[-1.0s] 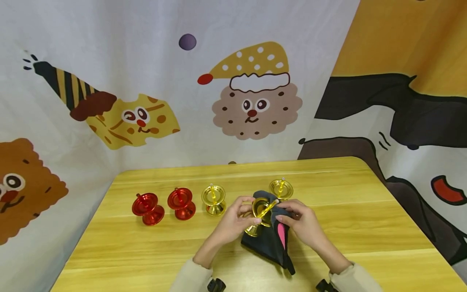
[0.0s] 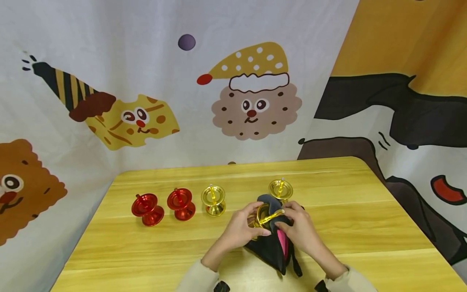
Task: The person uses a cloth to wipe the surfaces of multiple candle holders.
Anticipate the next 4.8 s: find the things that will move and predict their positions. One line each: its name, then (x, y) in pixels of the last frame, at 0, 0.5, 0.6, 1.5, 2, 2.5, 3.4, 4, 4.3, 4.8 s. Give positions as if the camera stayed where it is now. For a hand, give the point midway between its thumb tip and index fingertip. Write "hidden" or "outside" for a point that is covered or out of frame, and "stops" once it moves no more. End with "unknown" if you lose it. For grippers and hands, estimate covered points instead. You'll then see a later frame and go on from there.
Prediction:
gold candle holder: (260, 221) (259, 217) (259, 210) (261, 222) (257, 211) (261, 224) (259, 210) (252, 206) (253, 201) (261, 203)
dark gray and pink cloth: (274, 237) (275, 238) (270, 239) (276, 236) (270, 237) (279, 235) (271, 238) (275, 219) (271, 227) (271, 230)
left hand: (269, 218) (268, 213) (266, 209) (267, 216) (264, 212) (268, 219) (263, 210) (247, 193) (248, 188) (261, 205)
right hand: (276, 222) (278, 217) (278, 216) (279, 214) (273, 218) (277, 217) (275, 216) (287, 208) (280, 216) (277, 211)

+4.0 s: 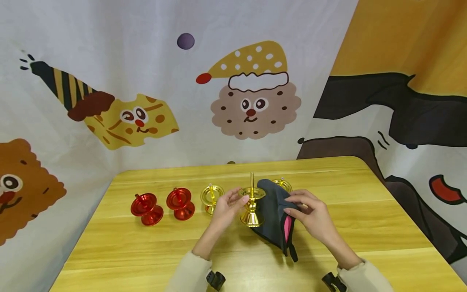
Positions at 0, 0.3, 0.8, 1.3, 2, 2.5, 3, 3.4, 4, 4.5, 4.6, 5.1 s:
gold candle holder: (252, 205) (253, 201) (261, 202) (262, 205) (263, 208) (261, 207) (260, 208) stops
dark gray and pink cloth: (274, 218) (270, 226) (270, 230) (272, 233) (270, 234) (270, 232) (273, 230) (265, 235) (272, 235) (264, 236) (263, 235) (272, 234)
left hand: (247, 193) (247, 188) (260, 205) (261, 212) (265, 214) (262, 213) (266, 215) (261, 215) (263, 218) (260, 215) (262, 216) (263, 218)
right hand: (286, 208) (279, 216) (276, 210) (276, 208) (275, 210) (273, 211) (273, 214) (277, 212) (269, 218) (275, 214) (274, 215) (271, 218)

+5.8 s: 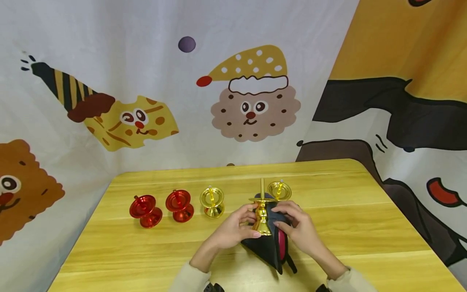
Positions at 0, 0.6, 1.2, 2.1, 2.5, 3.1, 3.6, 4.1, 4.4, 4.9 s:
gold candle holder: (261, 214) (260, 215) (262, 220) (249, 209) (246, 204) (245, 198) stops
dark gray and pink cloth: (270, 236) (270, 238) (267, 241) (291, 241) (297, 240) stops
left hand: (263, 219) (262, 220) (258, 215) (247, 203) (245, 201) (242, 194) (238, 198) (213, 202) (207, 199) (211, 199)
right hand: (275, 218) (274, 220) (276, 224) (303, 224) (312, 221) (309, 222) stops

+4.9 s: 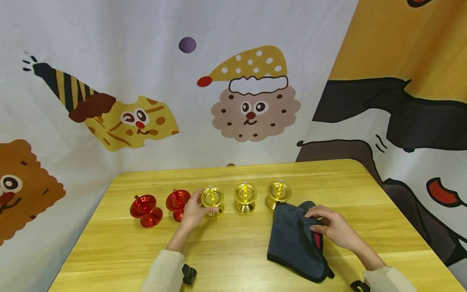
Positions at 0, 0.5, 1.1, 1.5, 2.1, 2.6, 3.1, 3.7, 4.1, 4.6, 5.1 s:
gold candle holder: (212, 201) (212, 202) (222, 210) (247, 222) (252, 225) (252, 225) (253, 223) (253, 223) (250, 227) (248, 230) (250, 233)
dark gray and pink cloth: (296, 241) (296, 241) (294, 240) (280, 232) (275, 235) (275, 235) (274, 236) (275, 236) (274, 230) (272, 239) (272, 244)
left hand: (211, 199) (211, 199) (222, 206) (250, 219) (259, 221) (260, 220) (263, 221) (265, 222) (258, 223) (256, 223) (259, 226)
right hand: (308, 224) (307, 224) (302, 223) (289, 217) (269, 216) (267, 218) (265, 221) (269, 221) (279, 214) (265, 225) (264, 230)

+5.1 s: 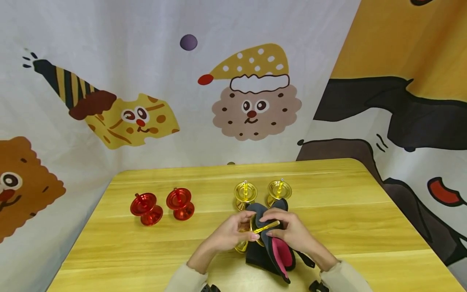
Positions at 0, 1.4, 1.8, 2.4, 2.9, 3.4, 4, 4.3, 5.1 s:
gold candle holder: (250, 232) (252, 221) (256, 235) (257, 236) (255, 221) (254, 228) (254, 217) (255, 232) (256, 220)
dark gray and pink cloth: (272, 243) (269, 232) (271, 239) (270, 243) (264, 243) (265, 243) (267, 241) (271, 245) (266, 241)
right hand: (264, 229) (269, 225) (271, 228) (273, 228) (273, 222) (272, 220) (270, 222) (271, 224) (275, 217)

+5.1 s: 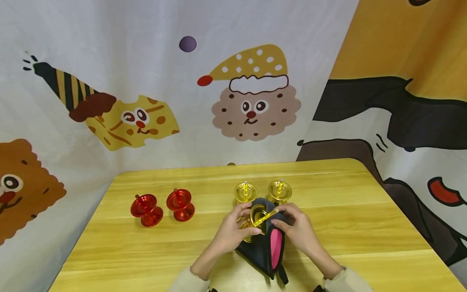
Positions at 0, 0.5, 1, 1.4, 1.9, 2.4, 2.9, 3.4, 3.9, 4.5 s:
gold candle holder: (255, 221) (255, 219) (256, 228) (252, 219) (250, 207) (262, 211) (261, 211) (258, 215) (258, 215) (263, 213)
dark gray and pink cloth: (266, 242) (272, 239) (272, 245) (269, 231) (267, 228) (269, 232) (268, 238) (274, 236) (268, 240) (264, 240)
left hand: (259, 217) (260, 218) (262, 224) (250, 208) (245, 195) (260, 216) (261, 218) (263, 223) (262, 224) (261, 219)

